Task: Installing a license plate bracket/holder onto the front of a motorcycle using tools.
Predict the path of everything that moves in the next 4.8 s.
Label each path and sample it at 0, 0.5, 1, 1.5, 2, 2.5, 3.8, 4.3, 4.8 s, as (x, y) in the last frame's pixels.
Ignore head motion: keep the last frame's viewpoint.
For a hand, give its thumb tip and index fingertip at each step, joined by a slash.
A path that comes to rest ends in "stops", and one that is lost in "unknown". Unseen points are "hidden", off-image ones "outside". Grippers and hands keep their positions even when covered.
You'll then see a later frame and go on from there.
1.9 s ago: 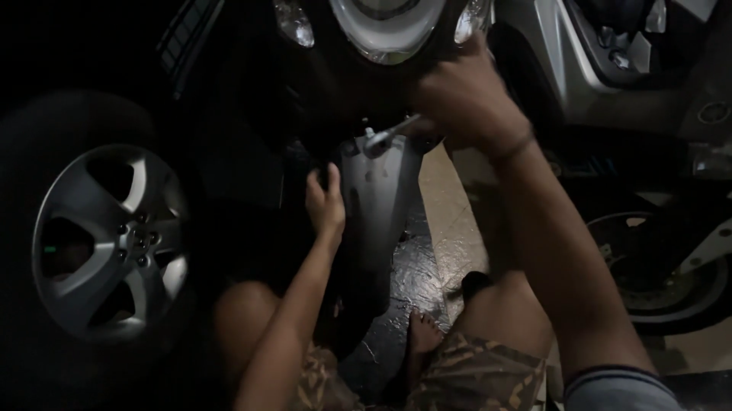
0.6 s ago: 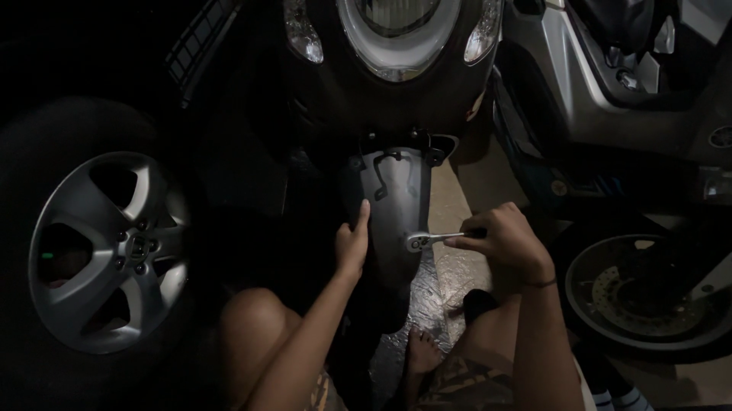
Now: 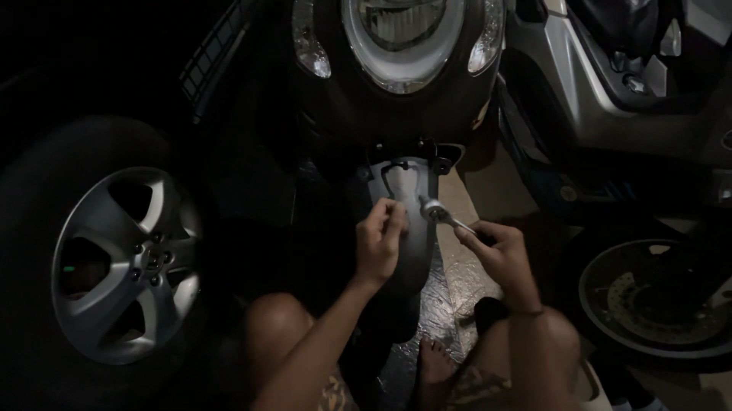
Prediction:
ratchet wrench with black and yellow handle: (460, 226) (487, 232) (528, 291) outside outside hidden hidden hidden hidden
left hand: (395, 207)/(398, 214) (454, 219)/(462, 211) (525, 293)/(517, 289) (510, 389)/(510, 382) (510, 355)/(510, 345) (318, 127)/(332, 137) (293, 86)/(306, 114) (304, 88)/(309, 107) (308, 89)/(311, 113)
right hand: (461, 231)/(462, 234) (471, 230)/(466, 222) (533, 300)/(524, 295) (511, 407)/(514, 400) (477, 410)/(480, 408) (466, 140)/(441, 144) (353, 95)/(354, 116) (352, 102)/(344, 110) (356, 100)/(350, 112)

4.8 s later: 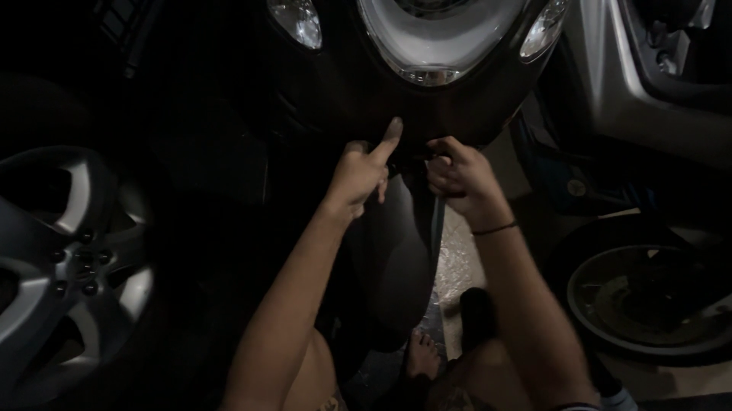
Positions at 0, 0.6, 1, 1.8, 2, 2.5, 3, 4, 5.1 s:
left hand: (400, 125)/(391, 146) (345, 123)/(373, 156) (361, 135)/(379, 157) (352, 162)/(366, 134) (343, 155)/(367, 138) (355, 127)/(374, 138) (360, 124)/(369, 136) (281, 205)/(336, 169) (316, 204)/(404, 154)
right hand: (444, 136)/(437, 149) (476, 119)/(434, 147) (448, 133)/(430, 152) (434, 135)/(441, 159) (436, 135)/(434, 154) (439, 135)/(425, 135) (439, 140)/(426, 142) (448, 238)/(413, 230) (360, 299)/(381, 263)

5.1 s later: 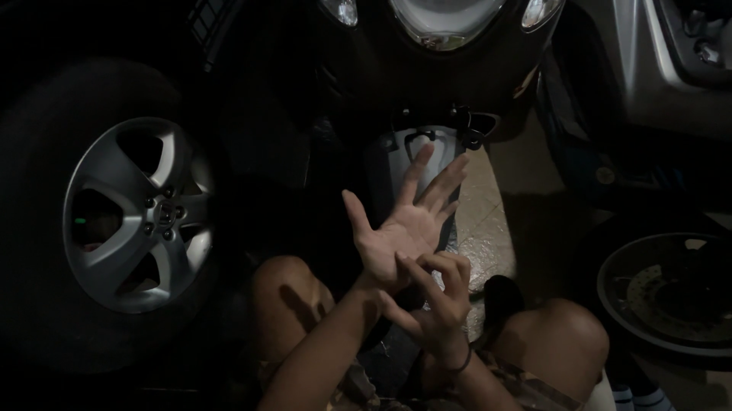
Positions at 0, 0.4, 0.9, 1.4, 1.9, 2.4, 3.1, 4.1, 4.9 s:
left hand: (339, 197)/(428, 146) (373, 194)/(471, 190) (365, 206)/(331, 230) (376, 227)/(340, 255) (407, 235)/(399, 243) (408, 297)/(401, 305) outside outside outside
right hand: (381, 290)/(403, 256) (381, 284)/(402, 261) (440, 269)/(440, 277) (471, 241)/(497, 273) (495, 250)/(481, 274) (471, 316)/(472, 333) outside outside outside

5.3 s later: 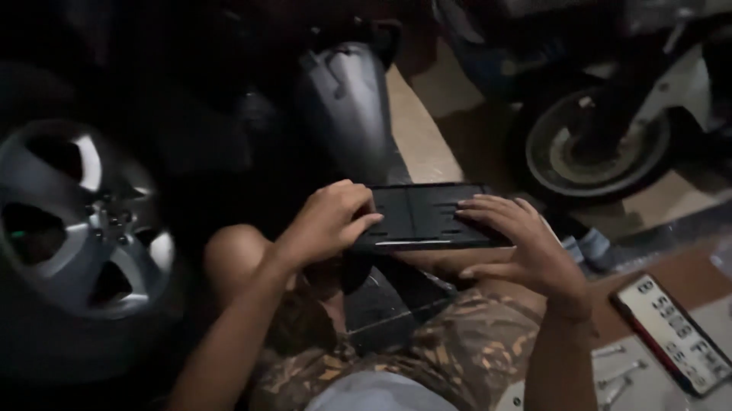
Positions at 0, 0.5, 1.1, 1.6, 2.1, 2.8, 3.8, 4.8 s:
black plastic license plate holder: (421, 216) (470, 276) (414, 132) (395, 50) outside outside (288, 73) (281, 1)
left hand: (378, 219)/(367, 211) (379, 250)/(357, 202) (322, 230)/(328, 199) (323, 193)/(289, 156) (319, 193)/(295, 179) (306, 176)/(278, 165) (305, 176)/(279, 167) (323, 195)/(314, 173)
right hand: (466, 260)/(468, 213) (512, 228)/(489, 202) (538, 183)/(512, 167) (491, 169)/(485, 162) (465, 121)/(447, 130) (417, 168)/(423, 154) (456, 258)/(449, 258) (442, 211)/(459, 191)

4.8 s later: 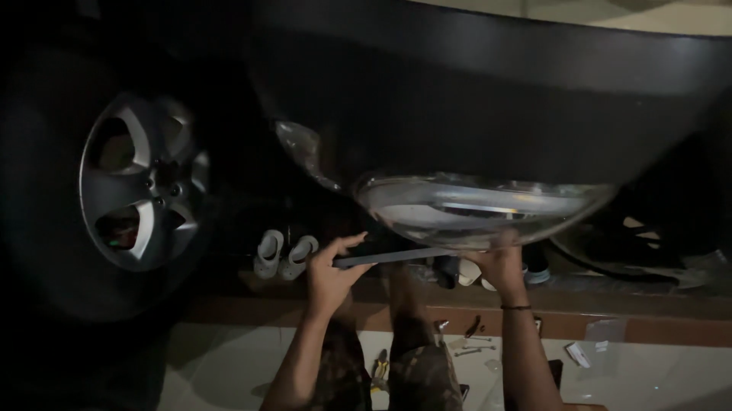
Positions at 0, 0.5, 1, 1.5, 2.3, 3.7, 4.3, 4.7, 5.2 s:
black plastic license plate holder: (409, 255) (434, 256) (486, 252) (500, 215) (503, 196) (495, 184) (512, 185) (514, 198) (516, 186)
left hand: (372, 258)/(363, 235) (389, 261)/(378, 243) (425, 253)/(419, 231) (443, 245)/(433, 217) (478, 242)/(458, 220) (463, 239)/(443, 216) (407, 202)/(401, 188) (430, 199)/(400, 174) (436, 186)/(419, 155)
right hand: (461, 250)/(479, 231) (469, 263)/(486, 250) (528, 252)/(528, 248) (546, 203)/(545, 186) (521, 167)/(514, 164) (518, 147)/(515, 145) (532, 160)/(533, 161) (545, 183)/(542, 174) (557, 174)/(554, 163)

